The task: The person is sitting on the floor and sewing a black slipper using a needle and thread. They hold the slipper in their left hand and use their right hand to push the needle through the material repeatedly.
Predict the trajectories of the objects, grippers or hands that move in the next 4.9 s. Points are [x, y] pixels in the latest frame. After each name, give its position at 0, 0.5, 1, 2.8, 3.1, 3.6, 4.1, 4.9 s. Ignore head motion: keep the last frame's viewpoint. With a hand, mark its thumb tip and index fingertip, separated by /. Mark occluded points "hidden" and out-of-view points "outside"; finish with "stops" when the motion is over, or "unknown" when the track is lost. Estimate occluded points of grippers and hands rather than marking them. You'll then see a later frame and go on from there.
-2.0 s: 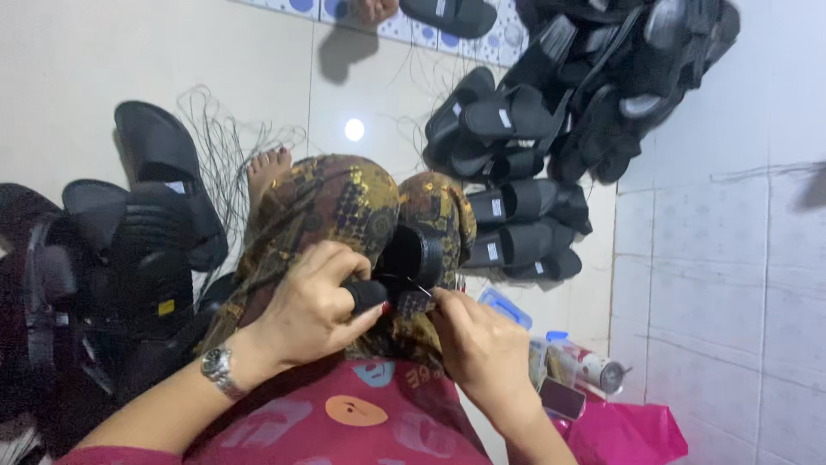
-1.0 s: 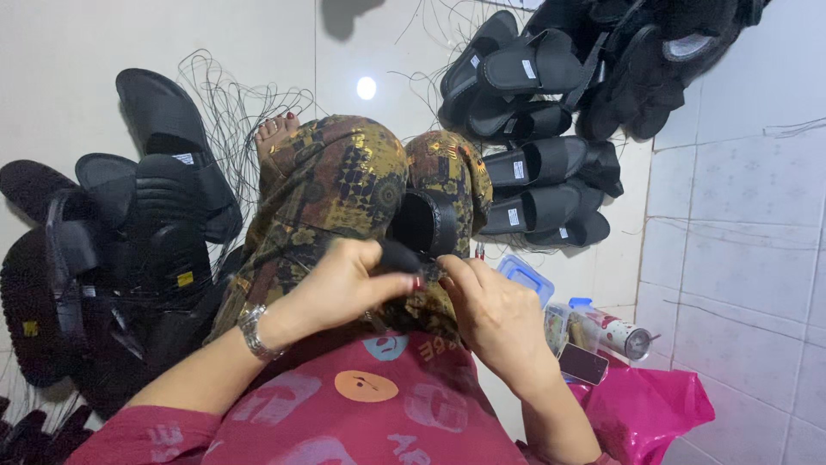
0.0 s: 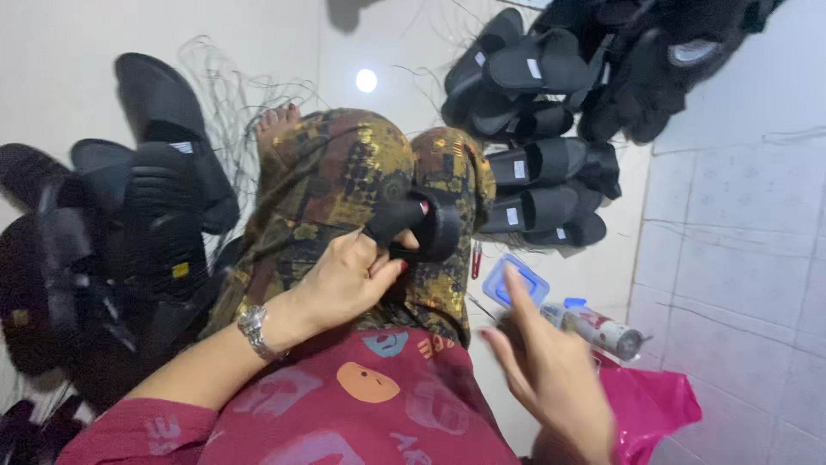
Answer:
sewing awl needle: [488, 314] [497, 301] [522, 295] hidden [484, 299] [469, 285] [463, 278] [451, 267]
black sewing thread: [439, 282] [444, 291] [457, 285] [372, 272] [425, 273] [426, 254] [386, 253] [388, 206]
left hand: [403, 269]/[387, 273] [408, 263]/[417, 246] [420, 267]/[413, 252] [49, 150]/[35, 142] [402, 264]/[363, 269] [411, 239]/[373, 253] [166, 142]/[111, 171] [417, 270]/[421, 221]
right hand: [487, 336]/[495, 281] [456, 305]/[458, 301] [492, 296]/[492, 298] outside [453, 286]/[466, 259] [437, 265]/[436, 276] [492, 316]/[480, 271] [489, 306]/[454, 256]

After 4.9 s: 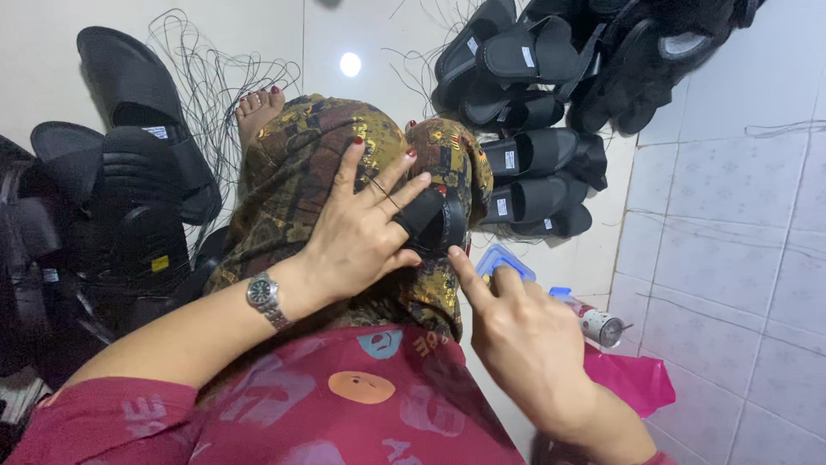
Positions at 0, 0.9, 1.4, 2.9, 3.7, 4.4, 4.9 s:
black slipper: [440, 225] [418, 255] [419, 246] [421, 242] [410, 240] stops
sewing awl needle: [452, 262] [434, 294] [434, 282] [466, 312] [462, 308] [458, 304] [442, 290]
black sewing thread: [386, 196] [370, 275] [410, 276] [419, 297] [377, 262] [408, 279] [404, 305]
left hand: [414, 263]/[420, 213] [330, 266]/[281, 282] [394, 300]/[362, 295] [403, 273]/[403, 251] [222, 177]/[201, 195] [393, 264]/[359, 275] [388, 255]/[391, 271]
right hand: [489, 302]/[455, 251] [450, 319]/[447, 289] [450, 309]/[446, 288] [437, 314]/[445, 317] [662, 303]/[679, 334] [423, 287]/[425, 293] [410, 319]/[410, 323]

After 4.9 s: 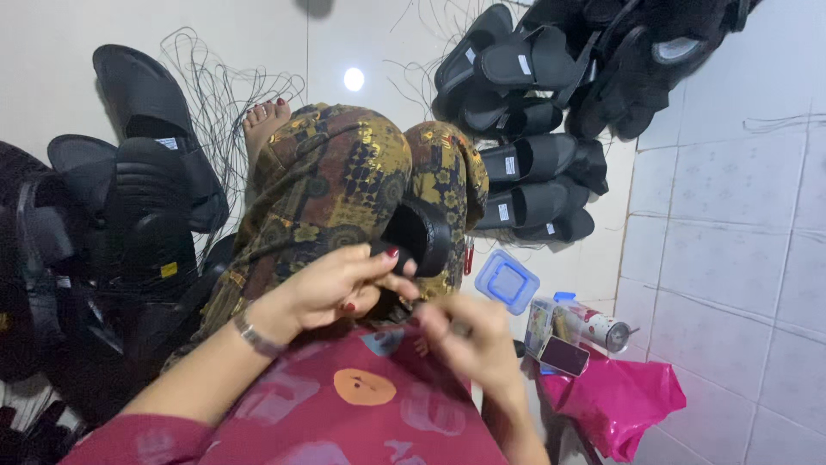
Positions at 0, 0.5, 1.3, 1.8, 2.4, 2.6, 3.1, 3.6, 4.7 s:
black slipper: [419, 238] [419, 238] [440, 238] [430, 248] [416, 254] [417, 251] [422, 256] [427, 252] [413, 252]
sewing awl needle: [450, 286] [433, 272] [442, 268] [431, 278] [428, 295] [426, 295] [481, 342] [473, 333] [801, 420]
black sewing thread: [413, 301] [381, 268] [339, 269] [318, 277] [415, 303] [410, 291] [418, 319] [418, 313] [381, 272]
left hand: [397, 254]/[401, 270] [106, 161]/[63, 180] [414, 272]/[427, 218] [418, 283]/[406, 241] [376, 328]/[401, 307] [389, 291]/[395, 278] [395, 293]/[406, 276] [404, 294]/[410, 274] [98, 140]/[78, 155]
right hand: [420, 314]/[420, 318] [471, 305]/[446, 271] [479, 320]/[451, 265] [459, 315]/[434, 284] [446, 325]/[441, 299] [436, 314]/[441, 302] [445, 334]/[443, 324] [424, 335]/[434, 331] [795, 377]/[793, 403]

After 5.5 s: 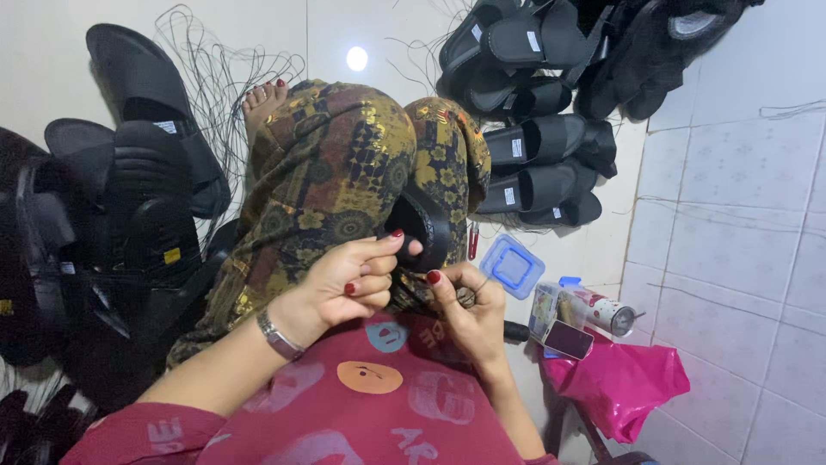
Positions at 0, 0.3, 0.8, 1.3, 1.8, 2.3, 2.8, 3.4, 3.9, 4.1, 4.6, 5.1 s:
black slipper: [421, 229] [421, 229] [421, 229] [421, 229] [421, 229] [436, 236] [432, 242] [422, 236] stops
sewing awl needle: [467, 294] [468, 291] [456, 282] [443, 273] [429, 274] [439, 269] [433, 268] [441, 275] [438, 275] [435, 287] [488, 308] [499, 299]
black sewing thread: [417, 262] [417, 258] [377, 259] [389, 273] [384, 260] [424, 271] [419, 266] [407, 265] [426, 281] [424, 285] [433, 297] [432, 300]
left hand: [404, 235]/[372, 253] [406, 229]/[385, 241] [62, 137]/[72, 146] [344, 287]/[350, 266] [328, 251]/[268, 239] [416, 272]/[403, 238] [421, 274]/[397, 238] [398, 294]/[367, 290] [405, 281]/[411, 270] [406, 290]/[417, 275] [410, 279]/[410, 253] [396, 294]/[379, 287]
right hand: [433, 273]/[432, 287] [431, 273]/[430, 280] [477, 314]/[459, 278] [471, 307]/[454, 267] [468, 304]/[439, 270] [457, 318]/[448, 266] [460, 293]/[439, 274] [463, 309]/[461, 293] [459, 303]/[454, 284] [484, 336]/[455, 290] [443, 315]/[448, 312] [464, 302]/[453, 303]

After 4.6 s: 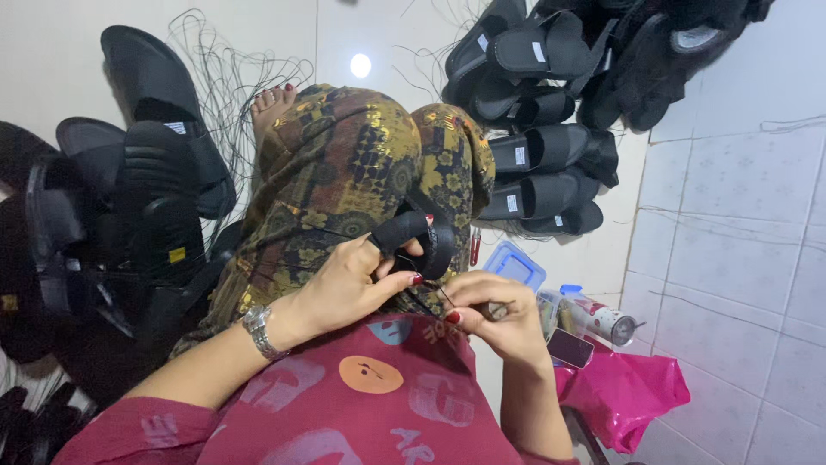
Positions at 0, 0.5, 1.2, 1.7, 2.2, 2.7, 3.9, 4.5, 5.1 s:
black slipper: [429, 238] [429, 237] [418, 242] [398, 196] [416, 227] [416, 227] [433, 236] [438, 241] [429, 240]
sewing awl needle: [490, 309] [501, 301] [718, 289] [436, 270] [466, 305] [464, 302] [436, 280] [440, 272] [445, 292]
black sewing thread: [436, 297] [435, 300] [391, 259] [404, 268] [418, 278] [417, 273] [423, 284] [390, 214] [430, 305]
left hand: [414, 279]/[414, 253] [400, 293]/[383, 286] [301, 230]/[287, 199] [393, 269]/[390, 274] [401, 254]/[363, 268] [404, 246]/[386, 258] [417, 291]/[404, 248] [429, 278]/[408, 243] [397, 325]/[404, 323]
right hand: [446, 314]/[451, 312] [466, 303]/[456, 303] [704, 272]/[729, 259] [419, 244]/[423, 210] [435, 284]/[431, 294] [430, 289]/[428, 302] [461, 325]/[446, 278] [456, 315]/[447, 271] [466, 317]/[457, 296]

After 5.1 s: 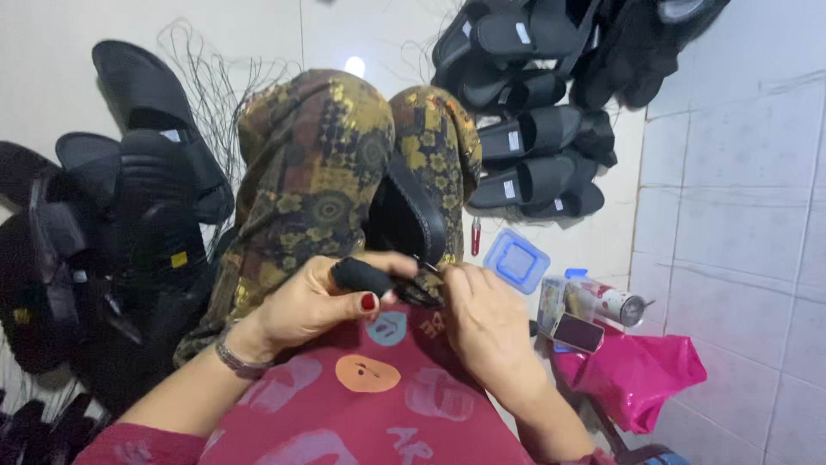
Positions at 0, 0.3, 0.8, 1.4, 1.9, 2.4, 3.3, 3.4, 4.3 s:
sewing awl needle: [432, 270] [424, 264] [467, 307] [474, 297] [480, 304] [780, 330] [458, 279] [457, 279] [419, 262]
black sewing thread: [416, 282] [414, 272] [420, 283] [419, 285] [408, 283] [383, 240] [410, 253] [410, 252] [380, 260]
left hand: [381, 300]/[389, 299] [399, 277]/[404, 267] [393, 271]/[405, 241] [406, 270]/[411, 226] [379, 287]/[376, 281] [82, 161]/[54, 168] [395, 233]/[365, 245] [395, 229]/[367, 243] [284, 206]/[234, 198]
right hand: [455, 293]/[444, 273] [442, 287]/[438, 266] [471, 335]/[468, 279] [431, 300]/[434, 299] [450, 304]/[438, 295] [760, 294]/[795, 309] [426, 261]/[425, 275] [425, 260]/[424, 275] [460, 292]/[433, 257]

